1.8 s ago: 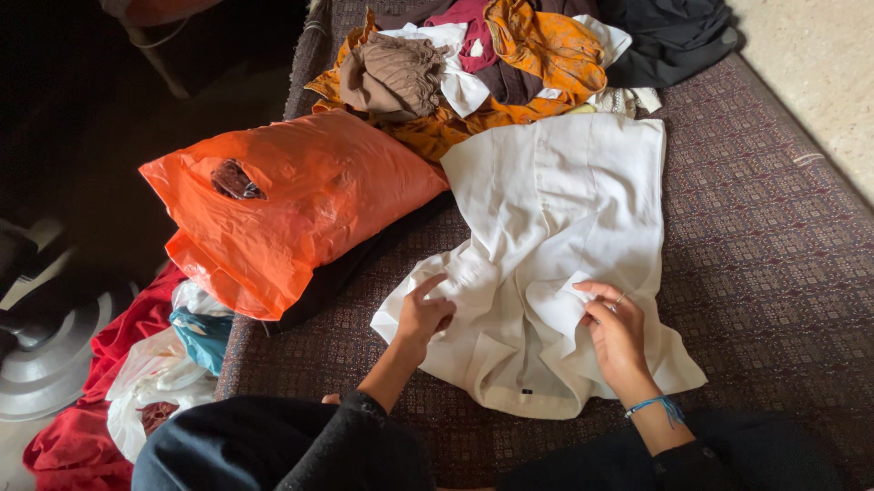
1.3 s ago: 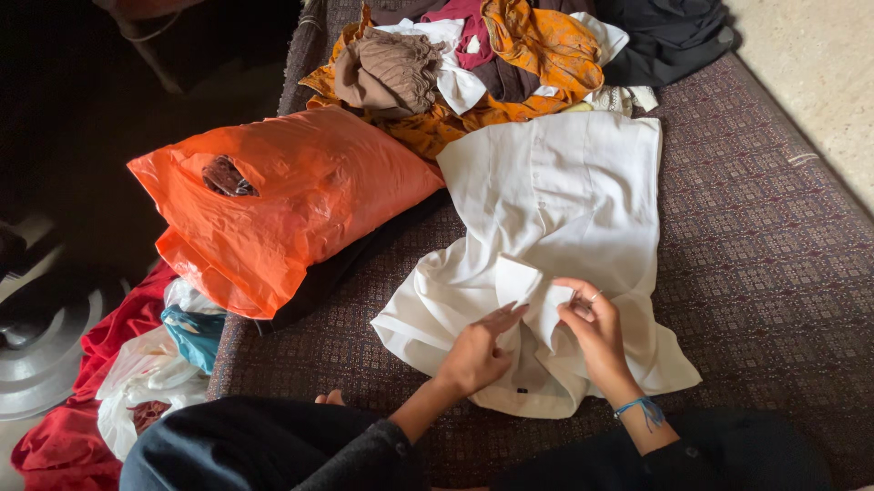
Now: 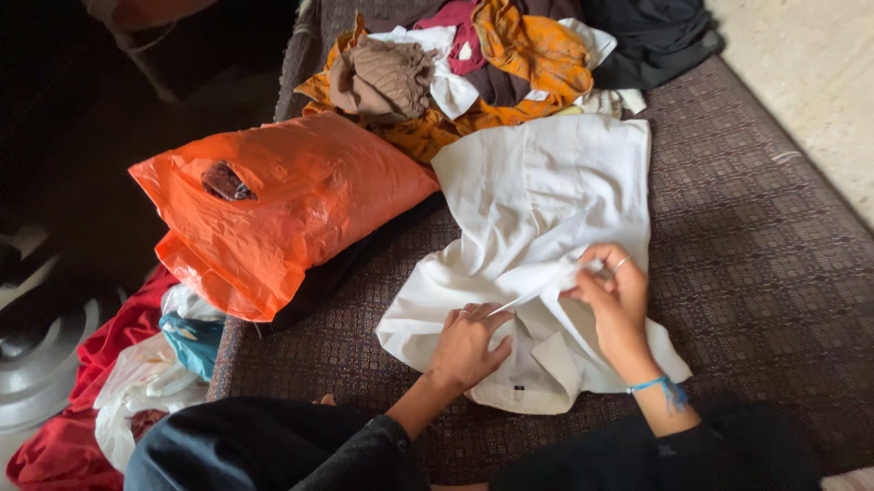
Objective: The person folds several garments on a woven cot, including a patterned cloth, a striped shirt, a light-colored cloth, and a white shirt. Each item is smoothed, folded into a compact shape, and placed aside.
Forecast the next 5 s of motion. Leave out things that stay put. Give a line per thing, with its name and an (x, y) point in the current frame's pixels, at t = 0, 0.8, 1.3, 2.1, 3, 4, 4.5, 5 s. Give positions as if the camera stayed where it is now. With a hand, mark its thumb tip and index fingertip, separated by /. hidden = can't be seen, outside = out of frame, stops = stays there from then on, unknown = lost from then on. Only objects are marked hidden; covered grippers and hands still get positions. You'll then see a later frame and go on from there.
white shirt: (535, 262) (601, 201) (656, 103) outside (649, 55) (485, 293) (480, 297) (476, 297)
left hand: (508, 342)/(509, 313) (566, 348)/(533, 317) (493, 297)/(478, 275) outside (293, 111)/(315, 87) (408, 304)/(456, 322) (389, 321)/(394, 315) (354, 323)/(347, 300)
right hand: (577, 276)/(580, 265) outside unknown

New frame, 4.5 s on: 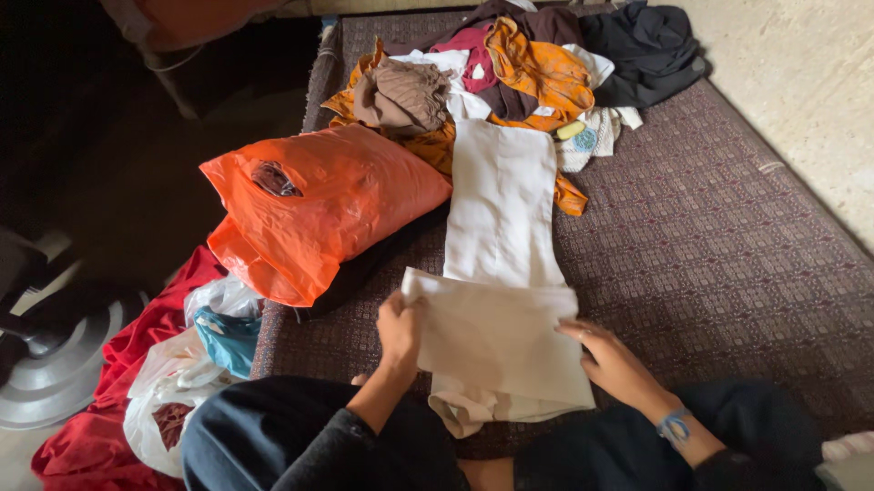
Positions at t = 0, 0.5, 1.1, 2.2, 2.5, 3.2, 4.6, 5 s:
white shirt: (501, 284) (498, 284) (503, 278) (502, 272) (505, 278) (505, 280) (513, 250) (511, 252)
left hand: (418, 306)/(422, 301) (386, 309)/(378, 289) (446, 302)/(439, 286) (442, 338)/(487, 310) (450, 366)/(482, 357) (458, 380)/(472, 373) (468, 281)/(461, 265) (457, 268)/(449, 259)
right hand: (589, 359)/(560, 330) (576, 358)/(546, 322) (574, 353)/(547, 331) (578, 353)/(553, 333) (575, 370)/(548, 360) (575, 380)/(557, 369) (560, 327)/(552, 293) (556, 353)/(525, 310)

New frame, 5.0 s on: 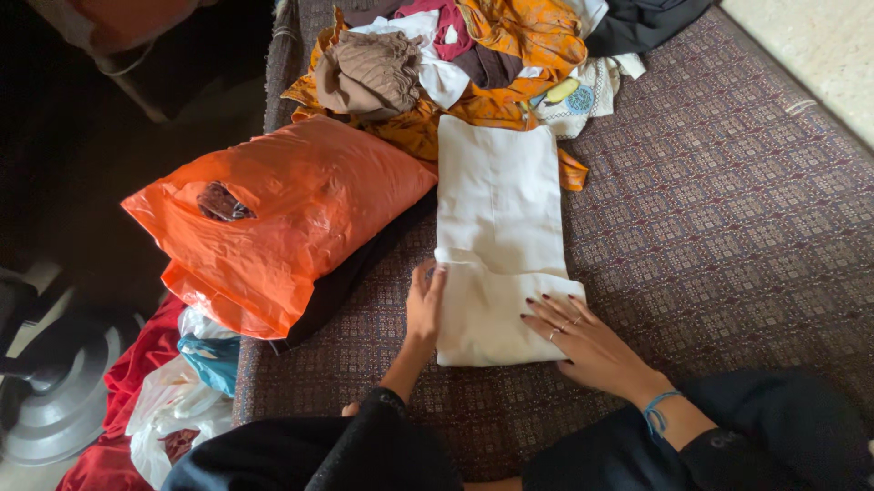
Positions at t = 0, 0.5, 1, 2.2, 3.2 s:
white shirt: (501, 251) (504, 254) (507, 257) (518, 277) (508, 271)
left hand: (443, 274)/(435, 263) (451, 288)/(452, 286) (452, 296)/(453, 289) (468, 326)/(460, 303) (482, 380)/(505, 305)
right hand: (561, 363)/(522, 318) (570, 327)/(562, 291) (584, 300)/(569, 281) (586, 311)/(575, 292) (547, 378)/(537, 310)

